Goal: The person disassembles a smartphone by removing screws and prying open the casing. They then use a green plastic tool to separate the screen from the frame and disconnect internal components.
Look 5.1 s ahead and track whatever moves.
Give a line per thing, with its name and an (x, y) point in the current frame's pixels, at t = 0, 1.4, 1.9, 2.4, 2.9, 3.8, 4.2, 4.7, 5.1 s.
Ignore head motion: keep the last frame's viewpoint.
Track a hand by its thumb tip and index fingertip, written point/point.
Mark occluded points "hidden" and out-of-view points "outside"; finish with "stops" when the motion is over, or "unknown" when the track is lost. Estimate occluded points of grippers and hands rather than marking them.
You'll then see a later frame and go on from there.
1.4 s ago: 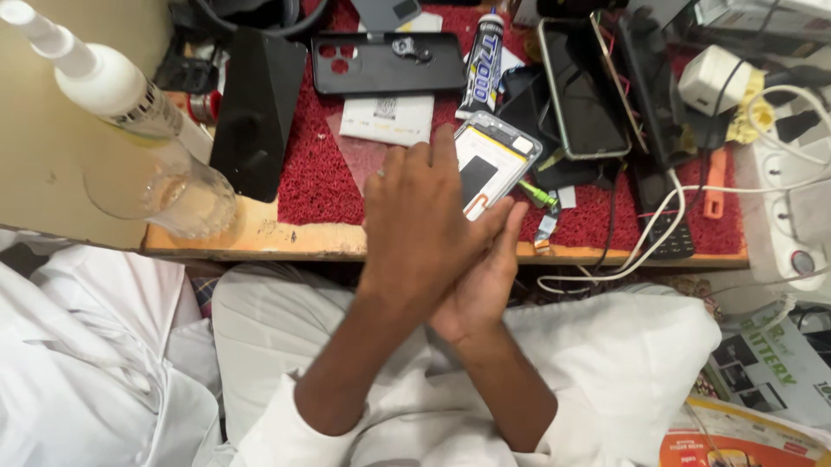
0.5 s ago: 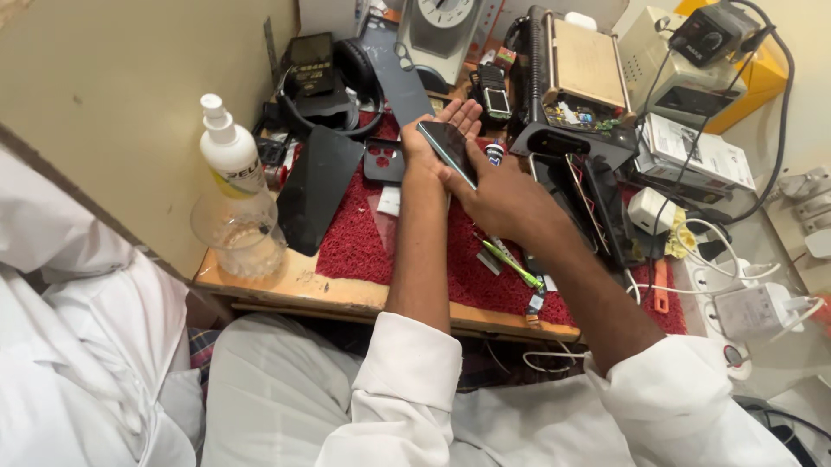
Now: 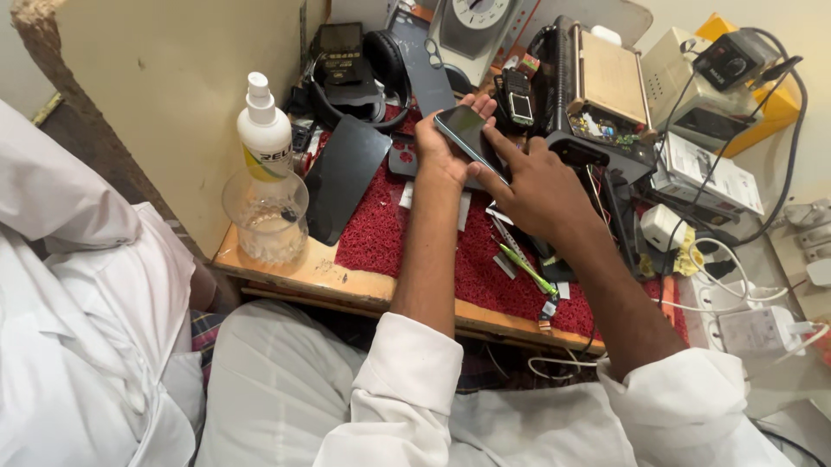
opened light-blue smartphone: (473, 140) (521, 146) (544, 178) (529, 187) (505, 146) (488, 145) (483, 138) (461, 133) (516, 123)
left hand: (444, 103)/(475, 87) (417, 84)/(458, 83) (446, 89)/(478, 103) (462, 116)/(472, 110) (409, 97)/(451, 96) (413, 105)/(451, 80) (408, 114)/(445, 89) (406, 105)/(438, 73) (425, 83)/(475, 82)
right hand: (477, 172)/(491, 131) (563, 134)/(502, 140) (591, 175)/(524, 171) (582, 181)/(506, 176) (517, 163)/(497, 177) (508, 133)/(480, 150) (502, 144)/(479, 158) (467, 163)/(478, 125) (527, 146)/(518, 134)

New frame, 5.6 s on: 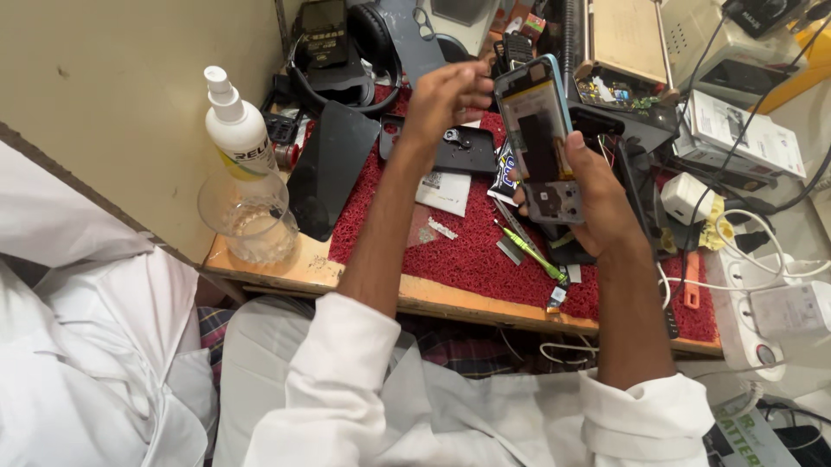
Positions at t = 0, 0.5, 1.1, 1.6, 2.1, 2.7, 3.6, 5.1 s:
opened light-blue smartphone: (538, 140) (531, 149) (507, 192) (451, 261) (450, 265) stops
metal tweezers: (510, 219) (510, 219) (510, 219) (510, 219) (514, 213) (506, 212) (456, 215) (464, 201)
left hand: (469, 69)/(485, 67) (490, 111)/(490, 110) (445, 112)/(451, 121) (439, 221)/(441, 197) (441, 226)/(444, 202) (441, 228)/(437, 196) stops
right hand: (579, 133)/(529, 149) (557, 148)/(523, 166) (555, 188)/(493, 190) (524, 230)/(531, 220) (518, 216)/(527, 211) (513, 226)/(513, 212) (470, 226)/(466, 212) (452, 206)/(456, 191)

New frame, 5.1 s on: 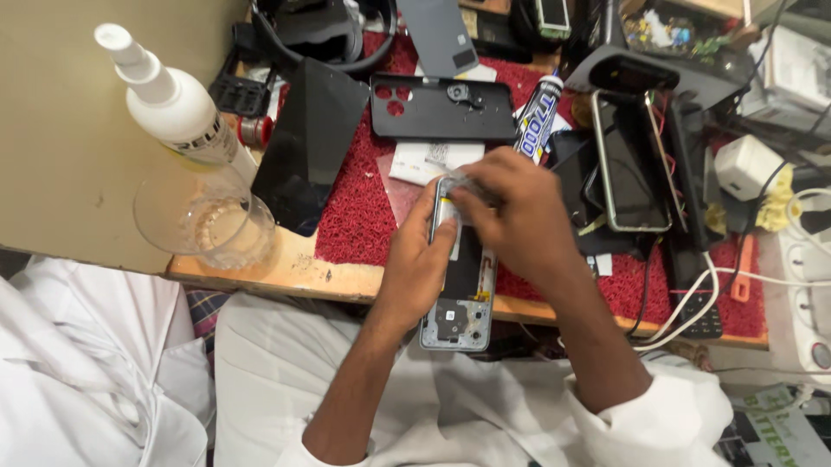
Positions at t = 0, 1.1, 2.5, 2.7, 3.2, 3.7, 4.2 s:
metal tweezers: (475, 189) (549, 192) (492, 206) (509, 209) (504, 207) (503, 206) (496, 200)
left hand: (450, 219)/(442, 174) (454, 223)/(450, 180) (455, 219)/(458, 182) (456, 219)/(458, 180) (456, 219)/(460, 181) stops
right hand: (461, 195)/(465, 176) (538, 206)/(541, 208) (493, 215)/(493, 205) (497, 212)/(497, 195) (504, 212)/(497, 194) stops

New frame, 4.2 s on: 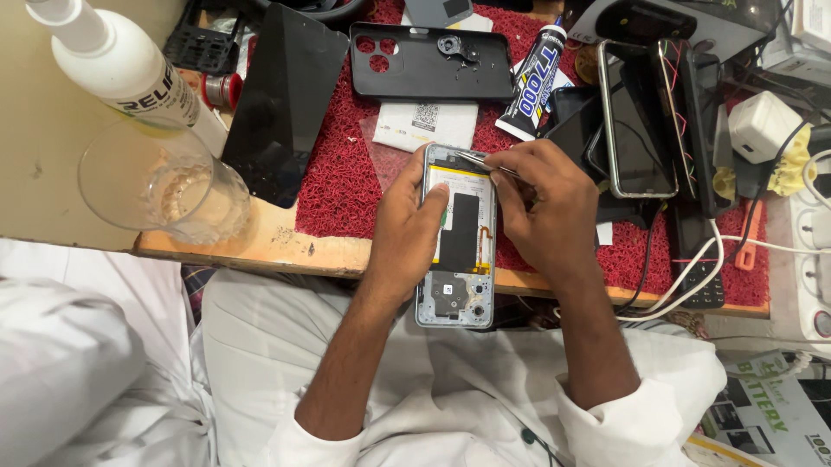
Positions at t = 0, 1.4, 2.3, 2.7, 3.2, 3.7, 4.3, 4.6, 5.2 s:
metal tweezers: (491, 165) (476, 170) (479, 168) (473, 167) (485, 163) (489, 165) (496, 67) (493, 56) (490, 125)
right hand: (497, 174)/(491, 163) (490, 180)/(485, 166) (489, 174)/(480, 160) (488, 178)/(476, 161) (496, 174)/(483, 156) (501, 174)/(488, 156) (494, 86)/(474, 52) (487, 64)/(471, 44) (484, 137)/(473, 124)

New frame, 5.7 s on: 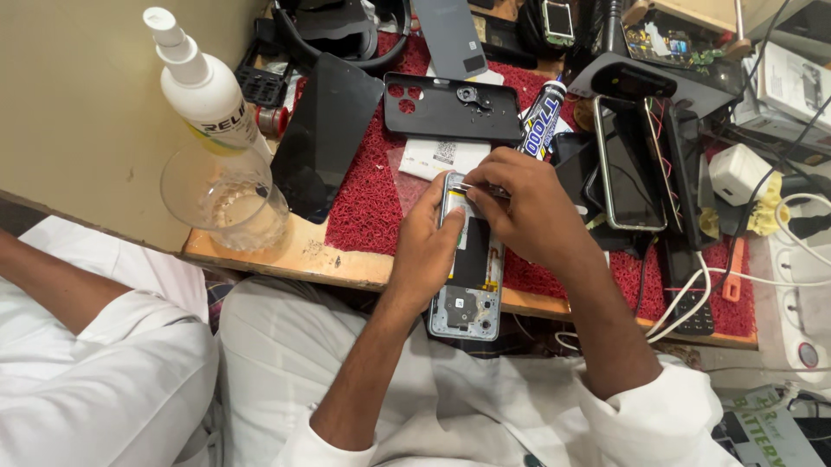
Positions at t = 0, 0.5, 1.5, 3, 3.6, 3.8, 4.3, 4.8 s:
metal tweezers: (473, 191) (479, 191) (467, 195) (466, 193) (492, 122) (497, 95) (498, 95) (486, 180)
right hand: (470, 196)/(470, 185) (474, 195)/(472, 185) (463, 193)/(471, 192) (473, 197)/(461, 185) (499, 130)/(490, 119) (489, 93)/(484, 82) (480, 117)/(488, 107) (478, 187)/(477, 176)

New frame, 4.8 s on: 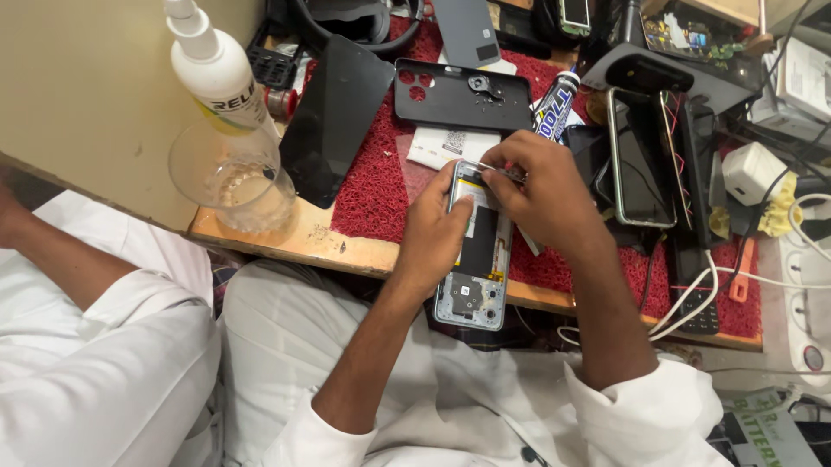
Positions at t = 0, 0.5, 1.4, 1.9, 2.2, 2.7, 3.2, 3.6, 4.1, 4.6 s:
metal tweezers: (495, 170) (477, 167) (490, 174) (481, 177) (489, 179) (488, 180) (488, 179) (483, 172) (486, 175) hidden

